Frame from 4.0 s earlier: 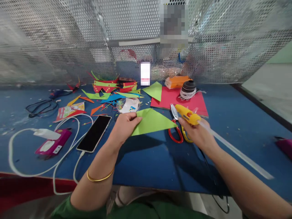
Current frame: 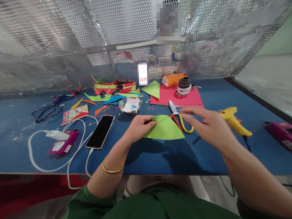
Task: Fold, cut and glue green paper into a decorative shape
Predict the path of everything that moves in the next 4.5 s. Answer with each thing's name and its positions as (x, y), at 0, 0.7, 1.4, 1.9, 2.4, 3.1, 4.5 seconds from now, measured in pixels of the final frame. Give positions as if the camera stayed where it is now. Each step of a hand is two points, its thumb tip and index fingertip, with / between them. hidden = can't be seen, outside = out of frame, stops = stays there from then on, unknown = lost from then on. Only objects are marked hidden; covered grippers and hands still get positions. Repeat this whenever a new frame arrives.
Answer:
right hand: (183, 115)/(181, 113) (167, 119)/(163, 119) (165, 118)/(161, 121) (162, 125)/(161, 122) (163, 125)/(161, 122) (162, 127)/(162, 122) (165, 121)/(166, 121)

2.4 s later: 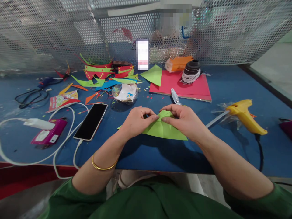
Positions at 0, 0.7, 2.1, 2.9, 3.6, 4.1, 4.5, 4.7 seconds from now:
folded green paper: (159, 127) (158, 127) (161, 125) (150, 114) (150, 116) (150, 116) (148, 118) (147, 118)
left hand: (159, 116)/(155, 122) (158, 115)/(156, 120) (160, 117)/(160, 115) (152, 104)/(149, 104) (160, 111)/(154, 107) (159, 111)/(154, 108) (156, 107)/(153, 108) (157, 108)/(154, 109)
right hand: (161, 118)/(160, 114) (160, 120)/(160, 114) (164, 113)/(165, 114) (162, 110)/(162, 110) (157, 118)/(158, 113) (157, 118)/(159, 113) (158, 116)/(160, 112) (163, 107)/(165, 105)

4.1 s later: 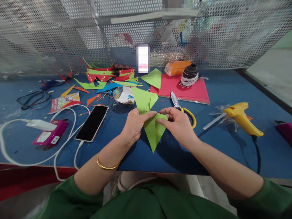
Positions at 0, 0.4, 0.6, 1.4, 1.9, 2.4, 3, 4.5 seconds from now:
folded green paper: (150, 118) (148, 120) (147, 119) (151, 119) (150, 119) (147, 117) (144, 115) (147, 114)
yellow hot glue gun: (240, 115) (240, 115) (240, 115) (240, 115) (240, 112) (271, 106) (184, 113) (177, 119)
left hand: (160, 113)/(154, 109) (156, 109)/(153, 110) (157, 110)/(154, 111) (161, 116)/(157, 120) (160, 115)/(156, 120) (158, 114)/(155, 117) (153, 110)/(151, 111) (155, 112)/(153, 111)
right hand: (157, 119)/(159, 114) (158, 117)/(160, 113) (163, 109)/(165, 107) (214, 111)/(213, 105) (238, 123)/(242, 121) (246, 118)/(252, 109) (183, 124)/(179, 123) (175, 129)/(176, 128)

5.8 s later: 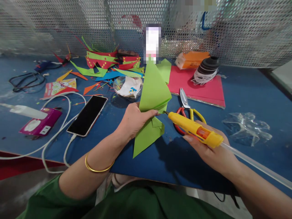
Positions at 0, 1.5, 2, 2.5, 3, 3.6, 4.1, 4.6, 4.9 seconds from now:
folded green paper: (150, 114) (150, 114) (151, 114) (151, 114) (151, 115) (151, 114) (151, 117) (153, 118) (158, 123)
yellow hot glue gun: (195, 129) (220, 120) (217, 115) (215, 116) (212, 115) (250, 109) (248, 120) (260, 129) (260, 129)
left hand: (162, 112)/(159, 109) (161, 112)/(158, 110) (162, 112)/(159, 110) (162, 113)/(159, 111) (162, 113)/(159, 110) (164, 115)/(160, 112) (165, 117)/(164, 114) (166, 118)/(166, 115) (169, 123)/(169, 123)
right hand: (183, 136)/(184, 132) (204, 124)/(200, 127) (203, 120)/(200, 124) (203, 120)/(200, 124) (201, 119)/(197, 123) (236, 114)/(246, 119) (249, 130)/(255, 129) (178, 119)/(178, 113) (178, 123)/(179, 119)

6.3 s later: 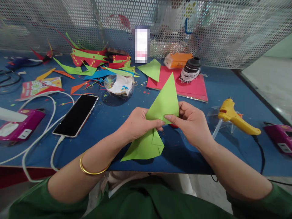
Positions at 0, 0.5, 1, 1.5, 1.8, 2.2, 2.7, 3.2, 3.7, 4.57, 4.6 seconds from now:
folded green paper: (154, 122) (156, 120) (155, 119) (154, 119) (153, 118) (153, 116) (157, 121) (154, 116) (149, 107) (144, 129) (145, 130)
left hand: (166, 123)/(163, 128) (164, 122)/(162, 124) (165, 120)/(162, 122) (164, 120)/(162, 122) (164, 118)/(159, 121) (163, 116)/(159, 119) (165, 123)/(162, 129) (161, 116)/(160, 118) (155, 102)/(153, 105) (146, 134)/(148, 137) (147, 135)/(149, 139)
right hand: (163, 116)/(167, 110) (165, 114)/(168, 108) (166, 114)/(168, 107) (166, 114)/(168, 108) (167, 113)/(169, 105) (169, 113)/(170, 106) (166, 114)/(170, 106) (176, 105)/(177, 95) (164, 116)/(164, 106) (163, 145)/(154, 132) (164, 146)/(154, 133)

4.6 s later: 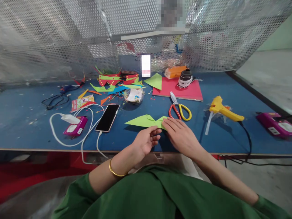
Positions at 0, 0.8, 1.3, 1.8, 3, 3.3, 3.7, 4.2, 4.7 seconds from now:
folded green paper: (154, 122) (157, 126) (157, 125) (157, 125) stops
red and yellow scissors: (177, 106) (175, 105) (174, 101) stops
left hand: (156, 126)/(158, 128) (159, 130)/(160, 130) (158, 130)/(160, 129) (158, 130)/(160, 129) (159, 132)/(159, 130) (157, 132)/(158, 130) (155, 130)/(156, 130) (156, 128)/(156, 130) (156, 127)/(154, 130)
right hand: (169, 132)/(161, 124) (180, 114)/(183, 115) (188, 105)/(188, 102) (219, 111)/(226, 104) (172, 131)/(169, 128) (163, 132)/(161, 131) (165, 129)/(162, 129) stops

